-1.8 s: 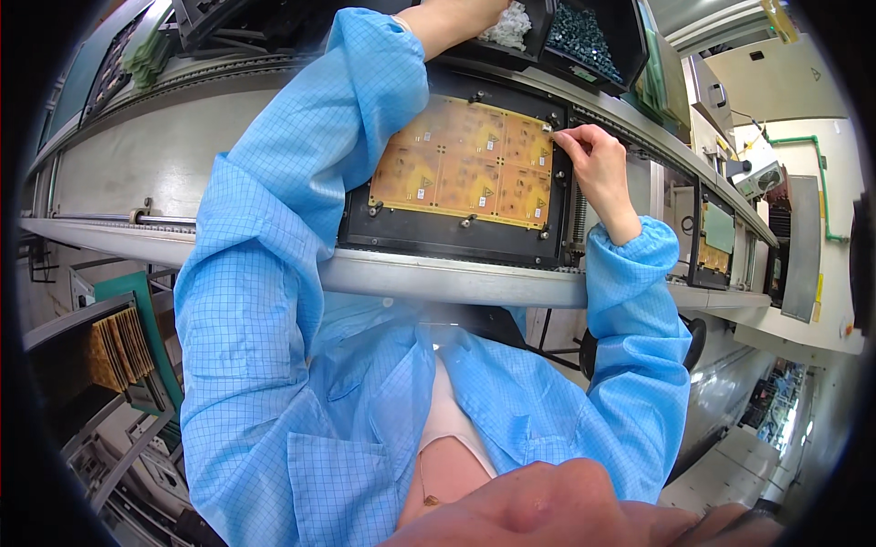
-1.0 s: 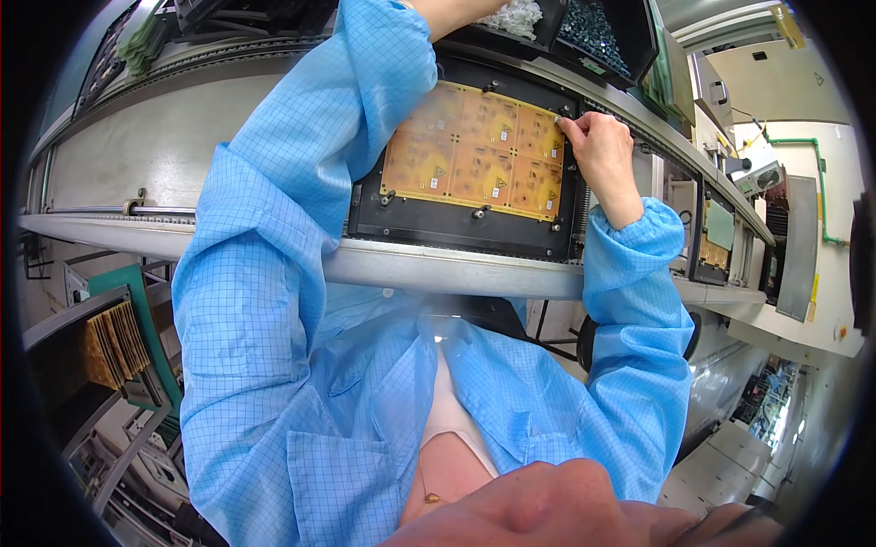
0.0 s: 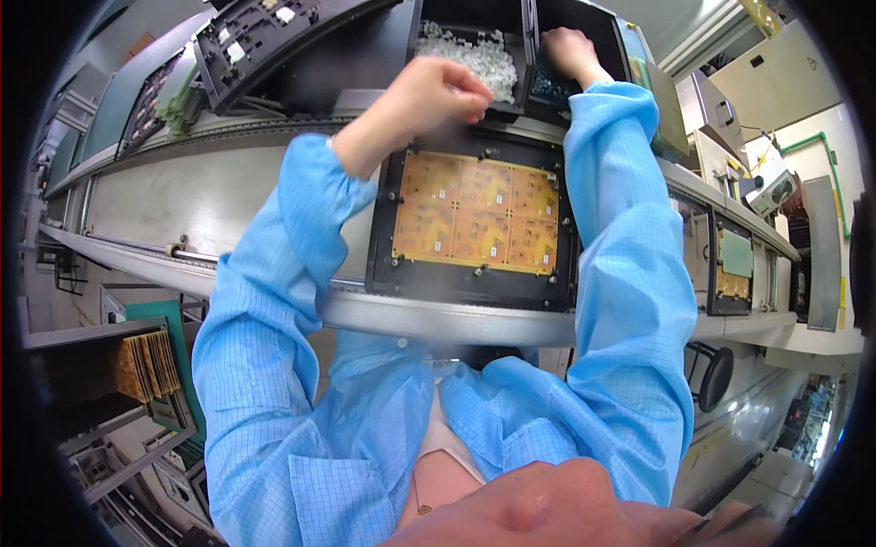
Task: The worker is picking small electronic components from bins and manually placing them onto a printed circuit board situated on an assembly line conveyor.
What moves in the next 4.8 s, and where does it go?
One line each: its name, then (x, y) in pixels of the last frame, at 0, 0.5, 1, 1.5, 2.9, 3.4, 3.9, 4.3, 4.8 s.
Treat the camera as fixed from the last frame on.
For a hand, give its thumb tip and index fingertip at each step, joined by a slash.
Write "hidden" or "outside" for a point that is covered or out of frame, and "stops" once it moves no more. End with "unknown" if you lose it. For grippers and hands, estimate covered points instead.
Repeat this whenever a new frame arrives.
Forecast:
small white connector: hidden (470, 125) (514, 169) (549, 209) (541, 223) (554, 218) (549, 222) (559, 227) (559, 227)
small white connector: hidden hidden hidden hidden (505, 231) (505, 231) (505, 231) (503, 219) (500, 201)
small dark capacitor: hidden hidden hidden hidden (547, 220) (583, 212) (584, 218) (576, 234) (565, 232)
left hand: (486, 104)/(487, 101) (465, 120)/(475, 117) (484, 138)/(491, 137) (528, 198)/(531, 191) (508, 212)/(516, 210) (531, 206)/(539, 196) (529, 205)/(528, 194) (511, 239)/(513, 226) (493, 202)/(496, 195)
right hand: (541, 32)/(549, 28) (528, 48)/(526, 47) (547, 72)/(545, 66) (583, 95)/(572, 85) (544, 222)/(540, 210) (574, 207)/(571, 195) (577, 210)/(573, 196) (579, 226)/(569, 214) (576, 229)/(574, 222)

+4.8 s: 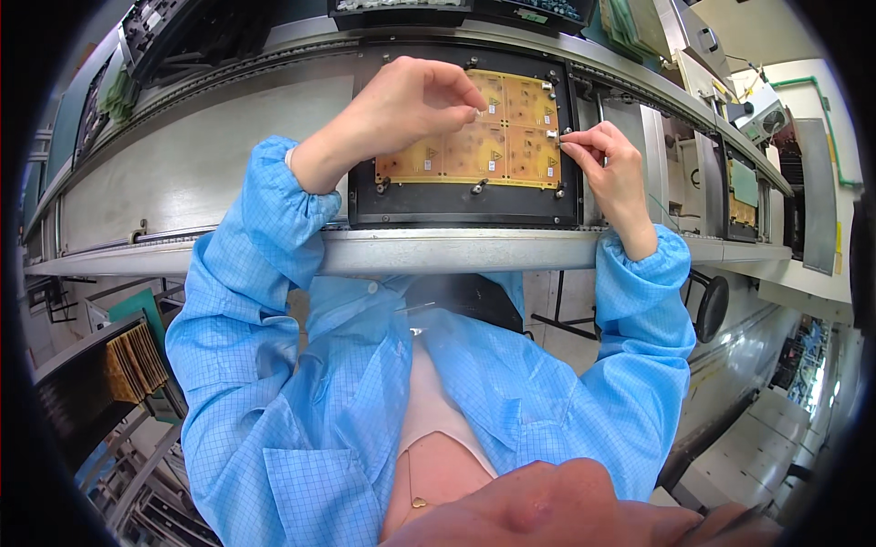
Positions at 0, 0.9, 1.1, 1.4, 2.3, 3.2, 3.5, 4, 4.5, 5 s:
small white connector: (478, 112) (457, 98) (444, 106) (435, 108) (452, 78) (463, 74) stops
small white connector: hidden hidden hidden hidden hidden hidden hidden hidden (388, 46) (432, 74)
small dark capacitor: (558, 142) (531, 144) stops
small dark capacitor: hidden hidden hidden hidden outside (532, 79) (518, 88) (483, 80) (484, 81) (495, 88)
left hand: (470, 114)/(474, 107) (451, 97)/(456, 92) (438, 111)/(443, 106) (432, 113)/(435, 108) (445, 77)/(444, 72) outside outside (421, 30)/(428, 23) (419, 40)/(427, 34) (416, 57)/(426, 53)
right hand: (569, 145)/(567, 137) (602, 132)/(608, 132) (587, 140)/(585, 147) (561, 17)/(561, 14) outside (542, 86)/(531, 71) (538, 96)/(524, 83) (506, 81)/(505, 70) (510, 79)/(509, 68) (527, 41)/(533, 38)

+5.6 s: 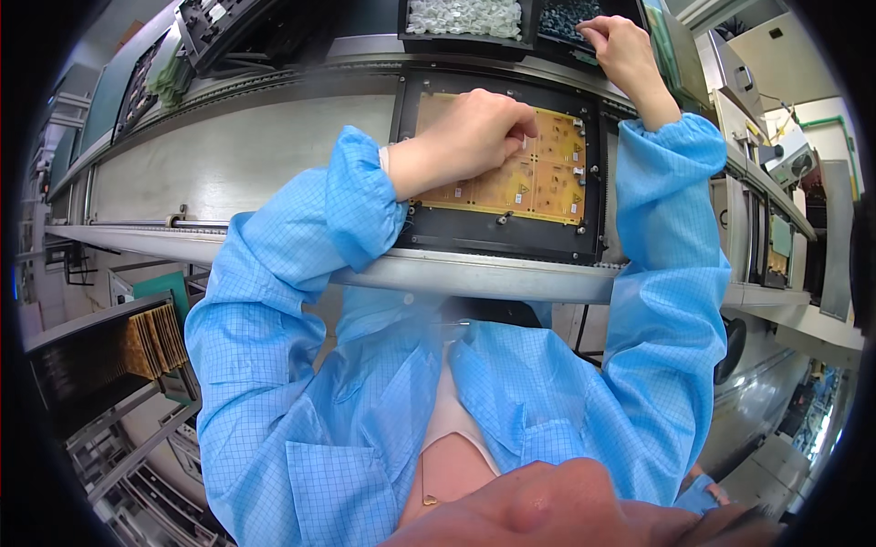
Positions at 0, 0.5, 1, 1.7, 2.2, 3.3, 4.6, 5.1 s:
small white connector: (523, 139) (533, 153) (543, 168) stops
small white connector: hidden hidden hidden hidden hidden (469, 82) (499, 108) (488, 107)
small dark capacitor: hidden (584, 101) (581, 127) (564, 178) (550, 172) (558, 177) stops
small dark capacitor: hidden hidden hidden hidden hidden hidden (537, 88) (517, 121)
left hand: (520, 136)/(532, 128) (518, 151)/(527, 147) (520, 128)/(518, 121) (488, 14)/(487, 9) (479, 52)/(481, 49) (479, 87)/(479, 85) (495, 98)/(492, 94) (480, 11)/(480, 10)
right hand: (581, 30)/(582, 25) (588, 102)/(585, 96) (588, 133)/(580, 124) (573, 179)/(565, 170) (566, 177)/(564, 169) (591, 87)/(594, 83) (548, 89)/(538, 83) (536, 119)/(527, 112)

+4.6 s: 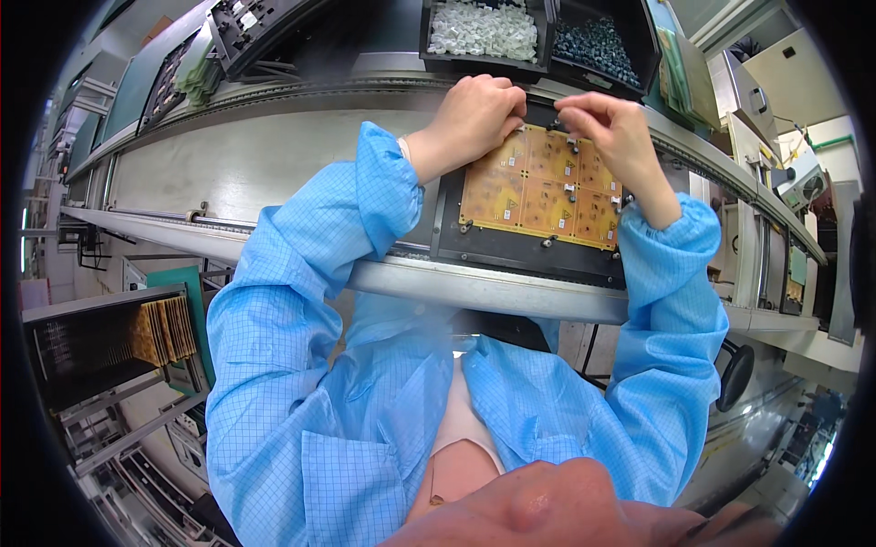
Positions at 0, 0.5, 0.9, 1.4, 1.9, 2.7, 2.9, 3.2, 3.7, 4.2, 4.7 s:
small white connector: hidden hidden hidden hidden hidden hidden hidden (472, 116) (508, 159) hidden hidden
small dark capacitor: (557, 109) (528, 139) (514, 132) (507, 131) (510, 130) (520, 130) (514, 127) (527, 141) stops
small dark capacitor: hidden hidden hidden hidden hidden hidden hidden hidden hidden (577, 130) (575, 165)
left hand: (517, 118)/(514, 114) (506, 32)/(506, 31) (505, 29)/(505, 30) (499, 21)/(497, 15) (486, 46)/(485, 42) (479, 101)/(478, 95) (472, 107)/(479, 98) (477, 126)/(483, 118) (498, 167)/(508, 161) (524, 172)/(534, 163) (525, 170)/(530, 160)
right hand: (567, 111)/(559, 105) (555, 139)/(546, 132) (549, 137)/(551, 134) (550, 132)/(553, 128) (547, 128)/(561, 126) (552, 126)/(567, 128) (550, 125)/(567, 131) (571, 89)/(588, 95) (573, 46)/(571, 36) (586, 137)/(583, 124) (581, 171)/(577, 160)

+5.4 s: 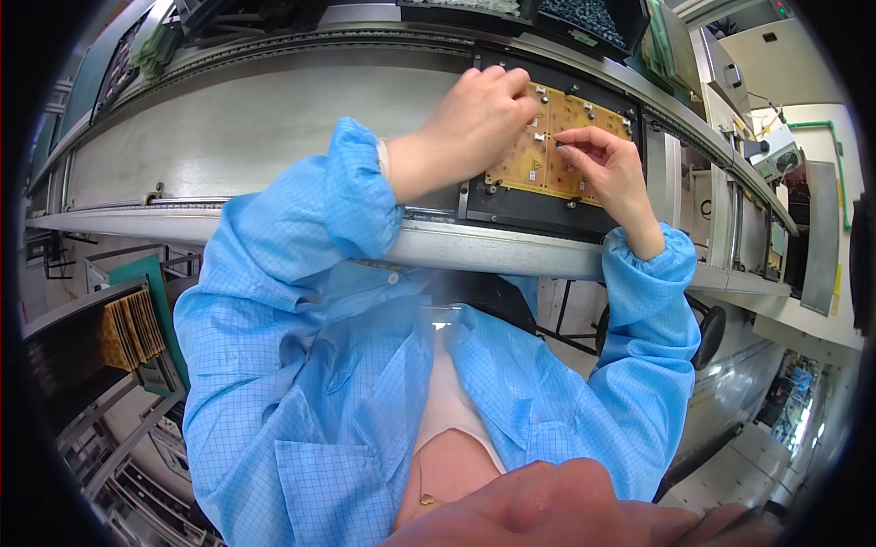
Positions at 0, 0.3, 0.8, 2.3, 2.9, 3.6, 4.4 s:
small dark capacitor: (558, 144) (552, 149) (553, 148) (515, 168) (523, 176) (543, 174) (570, 151)
left hand: (516, 126)/(516, 120) (502, 113)/(500, 110) (505, 112)/(503, 107) (508, 164)/(509, 157) (504, 181)/(511, 177) (540, 180)/(542, 168) (531, 130)/(537, 121)
right hand: (564, 150)/(558, 140) (565, 153)/(560, 142) (570, 157)/(566, 146) (528, 179)/(526, 166) (535, 182)/(534, 172) (549, 185)/(547, 169) (583, 160)/(581, 152)

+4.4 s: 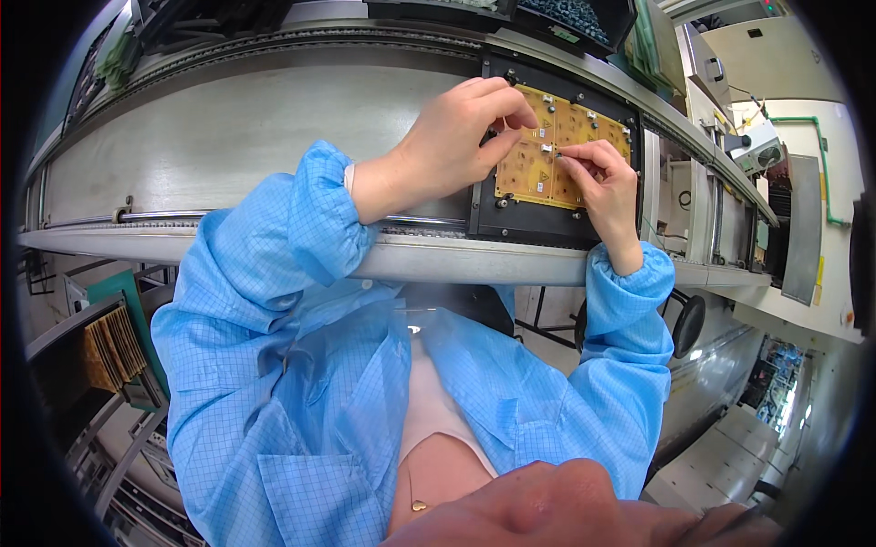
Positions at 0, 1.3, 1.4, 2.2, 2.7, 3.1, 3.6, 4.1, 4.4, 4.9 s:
green cover plate: hidden hidden hidden (144, 25) (154, 7) hidden (438, 90) (501, 67) (443, 98) (435, 102)
small dark capacitor: (556, 155) (367, 129) (367, 129) (367, 129) (367, 129) (367, 129) (367, 129) (367, 129) hidden hidden
left hand: (517, 135)/(523, 126) (448, 170)/(479, 180) (431, 169)/(464, 178) (122, 56)/(121, 49) (157, 12)/(138, 13) unknown
right hand: (567, 161)/(566, 153) (602, 168)/(599, 157) (631, 167)/(628, 155) (578, 96)/(574, 87) (574, 109)/(571, 104) (578, 97)/(579, 85) (568, 94)/(562, 46) (577, 54)/(556, 46) (601, 69)/(571, 63) (578, 87)/(550, 82)

